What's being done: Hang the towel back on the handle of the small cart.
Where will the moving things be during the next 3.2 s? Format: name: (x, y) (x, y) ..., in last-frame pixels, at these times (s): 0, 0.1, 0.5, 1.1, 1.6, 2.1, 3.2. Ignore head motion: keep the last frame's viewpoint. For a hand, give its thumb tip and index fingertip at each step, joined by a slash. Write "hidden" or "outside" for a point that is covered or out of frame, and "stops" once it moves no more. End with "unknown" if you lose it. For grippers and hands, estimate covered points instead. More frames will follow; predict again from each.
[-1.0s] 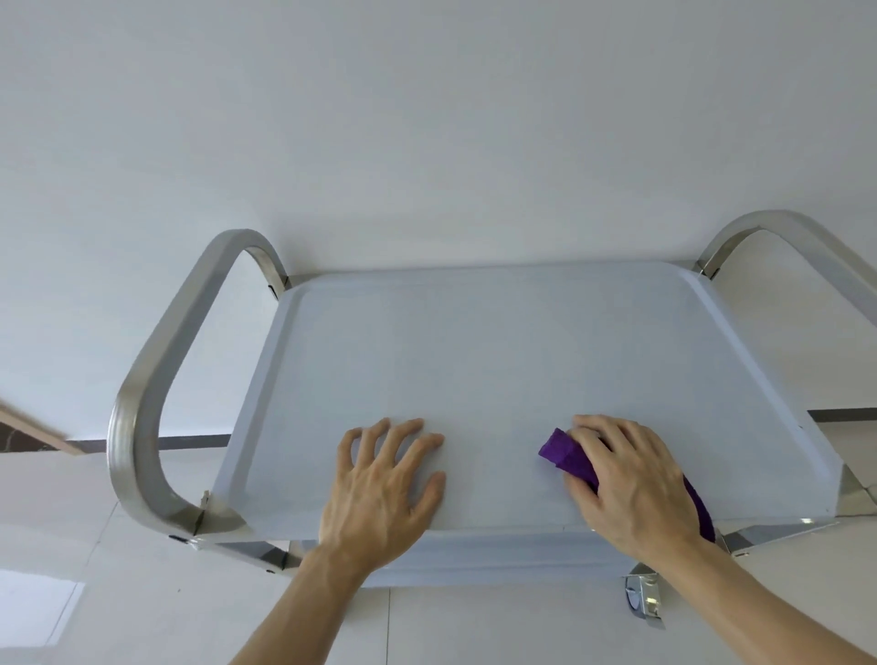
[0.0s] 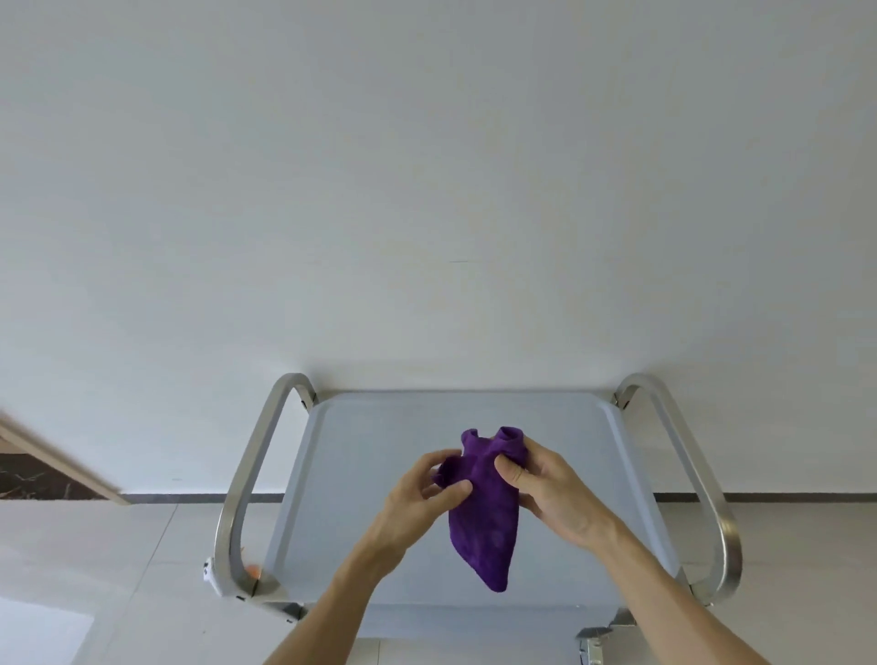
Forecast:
purple towel: (485, 507) (484, 498) (432, 499) (406, 476) (396, 454) (321, 505) (246, 439)
left hand: (475, 487)/(460, 452) (467, 478)/(460, 460) (436, 447)/(443, 459) (433, 380)/(433, 394) (336, 360)/(354, 368) (203, 446)/(212, 437) (209, 426)/(226, 425)
right hand: (494, 457)/(483, 451) (494, 446)/(482, 442) (465, 444)/(451, 446) (474, 448)/(449, 462) (451, 460)/(435, 470) (408, 460)/(404, 465) (268, 437)/(266, 433)

